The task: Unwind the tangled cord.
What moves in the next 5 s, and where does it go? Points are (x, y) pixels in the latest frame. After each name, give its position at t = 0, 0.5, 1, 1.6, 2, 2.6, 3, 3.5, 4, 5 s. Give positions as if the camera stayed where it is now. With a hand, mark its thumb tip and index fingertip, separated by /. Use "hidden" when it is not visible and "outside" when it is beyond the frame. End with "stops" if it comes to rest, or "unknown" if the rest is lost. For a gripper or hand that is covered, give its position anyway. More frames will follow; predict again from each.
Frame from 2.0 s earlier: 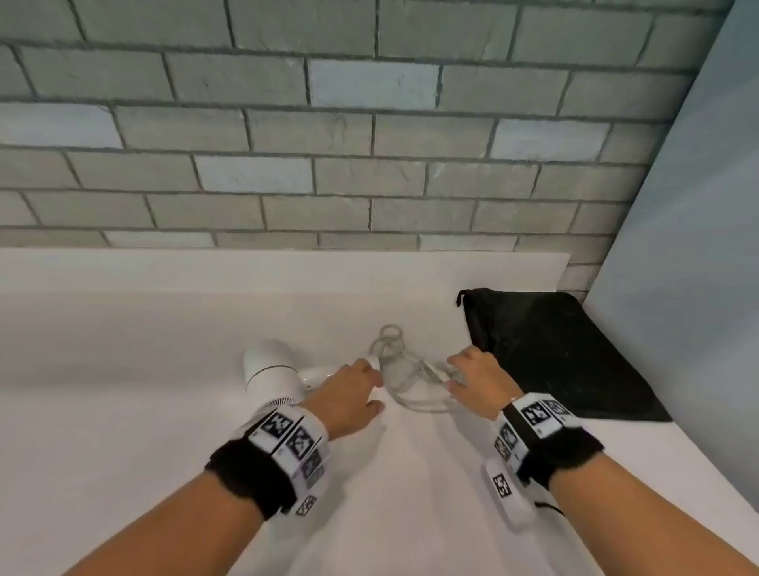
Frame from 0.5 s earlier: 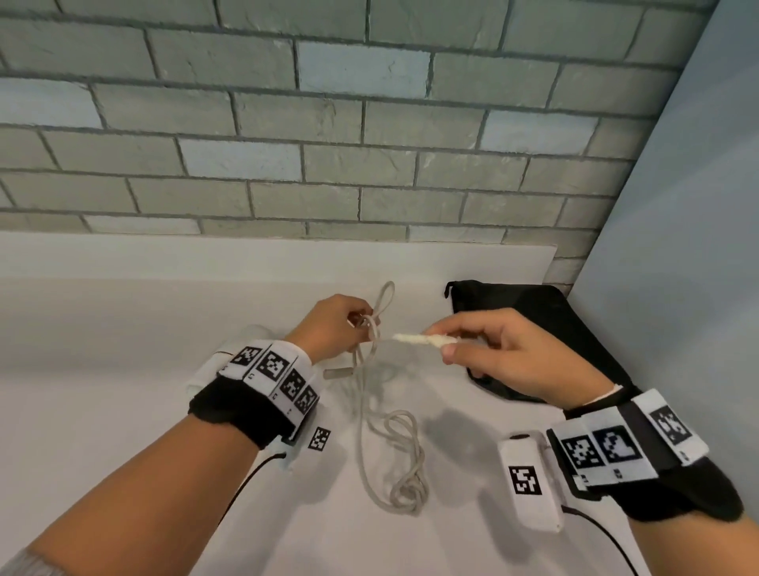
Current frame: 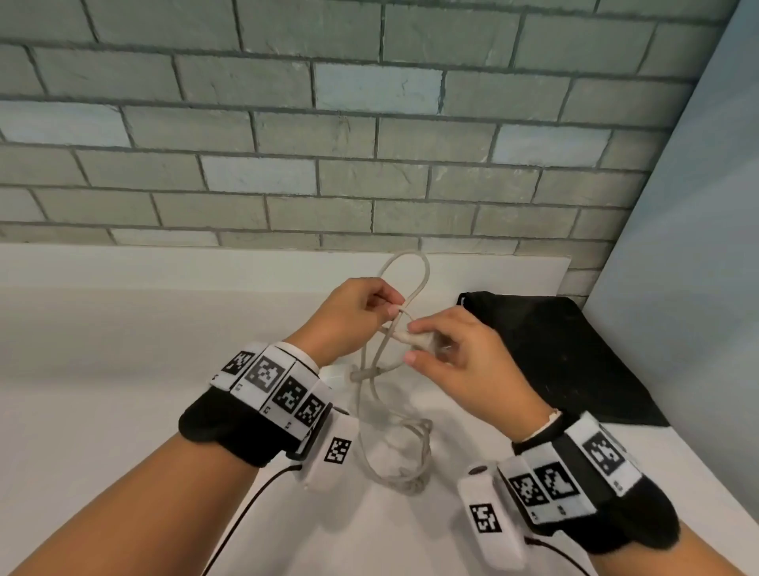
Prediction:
white hair dryer: (332, 380) (332, 380) (305, 360) (305, 396) (245, 370) stops
light grey power cord with plug: (385, 374) (404, 377) (384, 400) (363, 386) (393, 301) (433, 322) (416, 304) (421, 313) (383, 311) (382, 356)
left hand: (394, 305)/(404, 302) (421, 315)/(432, 304) (326, 238)/(335, 244) (391, 293)/(369, 294) (391, 465)/(373, 435) (413, 322)/(415, 309) (383, 282)/(383, 302) (406, 313)/(398, 320) (350, 264)/(366, 279) (292, 226)/(299, 239)
right hand: (405, 349)/(404, 328) (398, 334)/(416, 290) (466, 348)/(465, 334) (395, 456)/(423, 452) (456, 319)/(465, 336) (442, 304)/(455, 332) (452, 289)/(452, 301) (443, 291)/(433, 288) (421, 327)/(424, 336) (443, 339)/(449, 353)

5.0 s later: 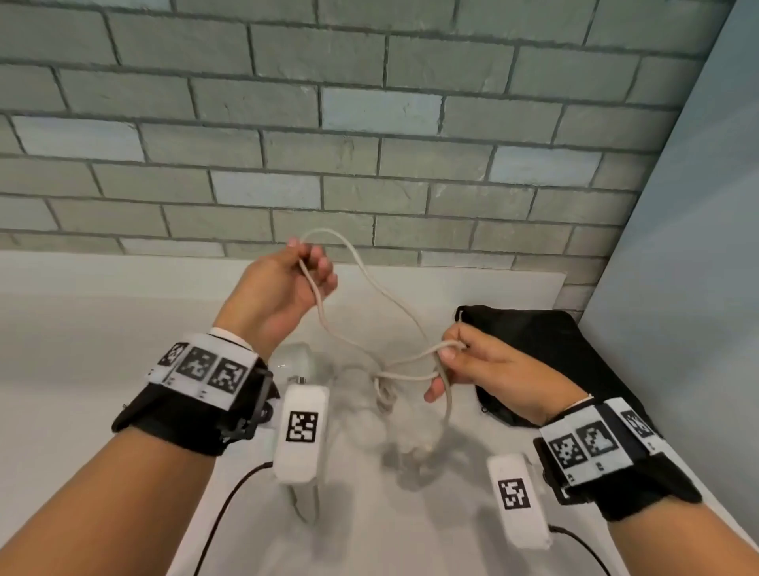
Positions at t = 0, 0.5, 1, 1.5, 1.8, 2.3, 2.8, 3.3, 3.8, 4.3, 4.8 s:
light grey power cord with plug: (382, 362) (379, 348) (431, 359) (414, 365) (389, 362) (393, 350) (395, 343) (389, 340) (381, 339) (386, 347) (409, 348)
left hand: (299, 239)/(305, 250) (262, 205)/(279, 203) (422, 372)/(437, 344) (420, 362)/(407, 371) (407, 339)/(407, 352) (391, 333)/(374, 337) (375, 309)/(393, 322) (392, 314)/(389, 324) (361, 283)/(359, 310) (372, 292)/(365, 314) (399, 295)/(380, 322)
right hand: (439, 347)/(446, 360) (449, 375)/(445, 371) (471, 335)/(473, 344) (446, 344)/(439, 328) (420, 389)/(426, 331) (420, 382)/(425, 345) (426, 381)/(429, 346) (373, 352)/(394, 328) (423, 334)/(420, 352) (441, 378)/(425, 382) (435, 326)/(420, 312)

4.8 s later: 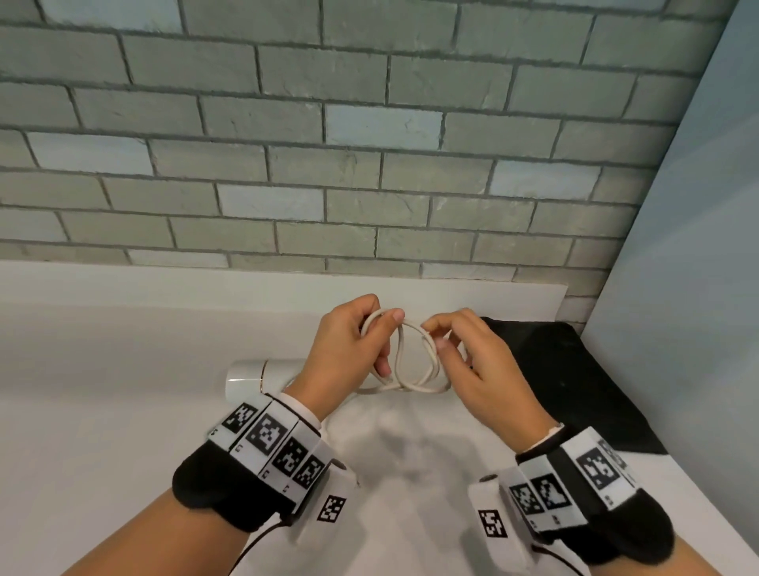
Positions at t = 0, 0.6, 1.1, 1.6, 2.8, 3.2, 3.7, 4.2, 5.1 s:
light grey power cord with plug: (409, 360) (400, 357) (400, 346) (400, 352) (354, 313) (374, 314) (398, 336) (391, 335) (416, 366)
left hand: (399, 308)/(381, 335) (369, 297)/(374, 325) (378, 305)/(366, 328) (353, 317)/(347, 346) (297, 269)/(306, 282) (315, 295)/(314, 307) (384, 385)/(374, 346) (359, 293)/(371, 302) (377, 294)/(371, 322)
right hand: (435, 338)/(420, 324) (457, 315)/(452, 316) (472, 320)/(468, 278) (513, 256)/(494, 265) (443, 397)/(398, 394) (435, 280)/(428, 279) (411, 309)/(413, 357) (417, 330)/(408, 360) (448, 327)/(442, 349)

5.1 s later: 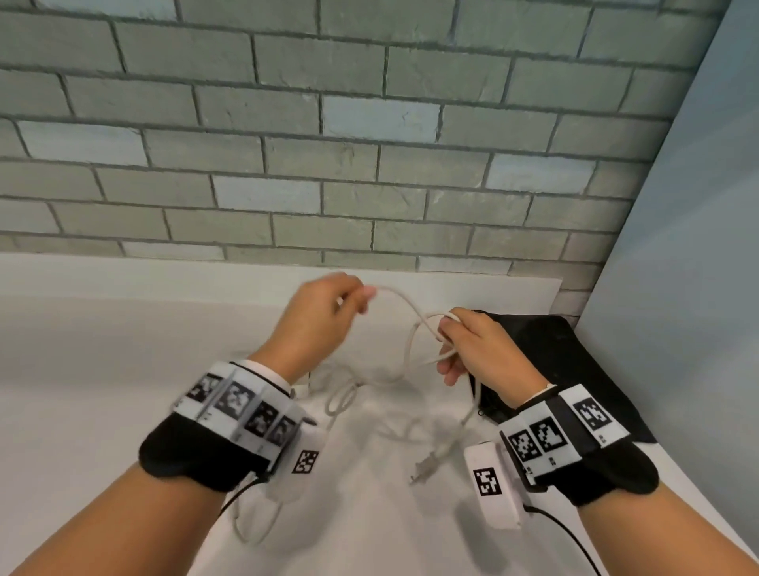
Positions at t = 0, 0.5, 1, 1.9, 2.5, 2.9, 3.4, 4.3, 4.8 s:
light grey power cord with plug: (413, 356) (390, 389) (418, 413) (418, 396) (406, 367) (396, 325) (378, 332) (392, 317) (375, 304)
left hand: (374, 284)/(368, 312) (289, 267)/(289, 261) (419, 334)/(390, 232) (399, 335)/(394, 316) (387, 342)/(382, 370) (353, 311)/(357, 333) (312, 319)/(323, 333) (322, 322)/(325, 338) (332, 306)/(335, 327)
right hand: (444, 317)/(439, 340) (446, 339)/(439, 354) (459, 325)/(448, 343) (487, 283)/(465, 291) (461, 298)/(464, 290) (414, 347)/(412, 340) (535, 295)/(512, 304) (522, 252)/(506, 259) (474, 285)/(464, 286)

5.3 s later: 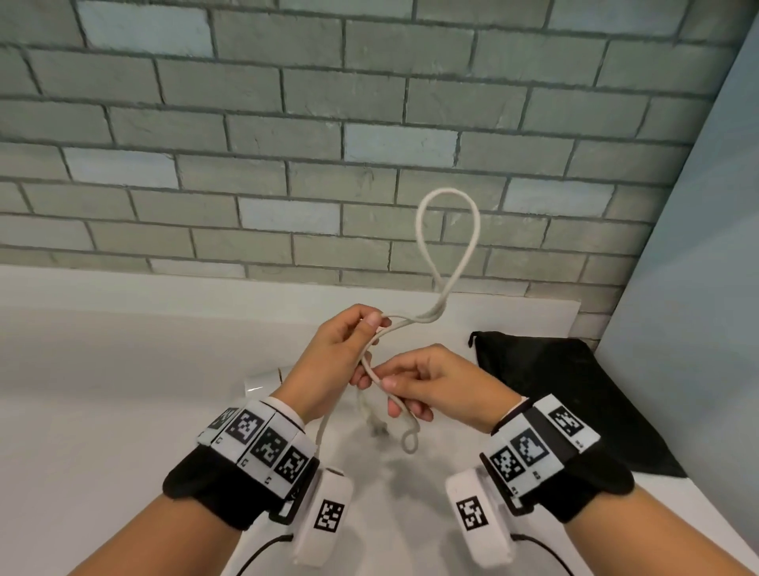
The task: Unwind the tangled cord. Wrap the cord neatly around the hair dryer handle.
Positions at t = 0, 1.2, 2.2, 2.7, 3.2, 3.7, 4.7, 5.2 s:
white hair dryer: (266, 384) (266, 384) (266, 384) (266, 384) (266, 384) (282, 405) (315, 449) (322, 457)
light grey power cord with plug: (403, 327) (412, 320) (403, 359) (421, 338) (369, 372) (408, 287) (402, 404) (410, 338)
left hand: (378, 311)/(391, 325) (370, 274)/(373, 299) (314, 245)/(325, 268) (257, 217)/(273, 235) (353, 201)/(365, 223) (357, 384)/(363, 379) (325, 297)/(325, 322) (323, 304)/(344, 286)
right hand: (380, 381)/(362, 384) (398, 375)/(402, 383) (410, 292)/(388, 280) (431, 329)/(445, 334) (388, 279)/(377, 254) (419, 172)/(426, 173) (438, 487)/(427, 470) (449, 281)/(448, 268)

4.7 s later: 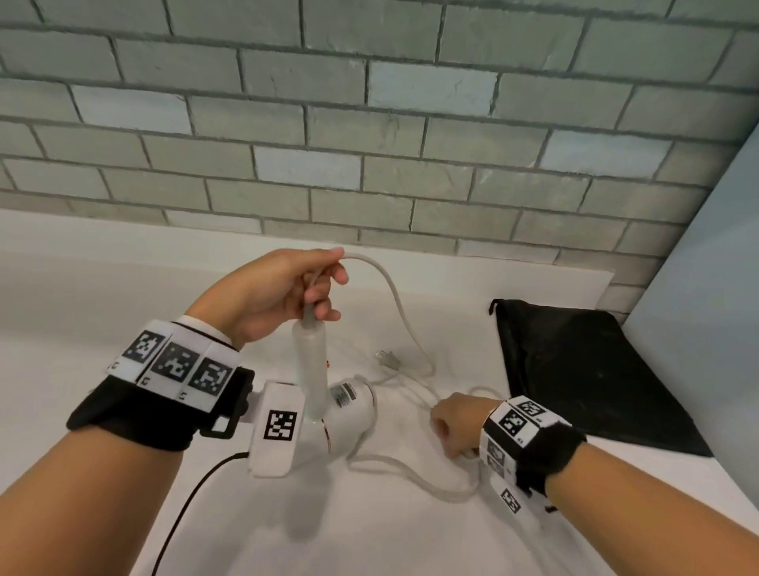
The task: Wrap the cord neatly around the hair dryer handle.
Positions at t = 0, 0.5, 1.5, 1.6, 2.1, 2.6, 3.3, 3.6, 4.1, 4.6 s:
white hair dryer: (334, 410) (341, 418) (353, 402) (348, 401) (330, 387) (313, 382) (337, 398) (342, 388) (337, 381) (321, 361)
light grey power cord with plug: (421, 368) (434, 301) (354, 302) (362, 301) (399, 279) (418, 302) (449, 299) (430, 304) (357, 291) (375, 313)
left hand: (346, 253)/(345, 279) (343, 259)/(366, 242) (356, 231)/(379, 202) (342, 224)/(373, 199) (289, 201)/(323, 168) (296, 208)/(327, 173) (371, 225)/(418, 255) (400, 251)/(438, 281) (352, 230)/(380, 244) (350, 224)/(371, 207)
right hand: (453, 451)/(442, 434) (478, 242)/(477, 227) (362, 316)/(353, 334) (368, 334)/(361, 346) (409, 301)/(391, 290) (434, 315)/(433, 337) (416, 216)/(416, 222) (405, 179)/(414, 194) (349, 309)/(347, 329) (394, 334)/(372, 315)

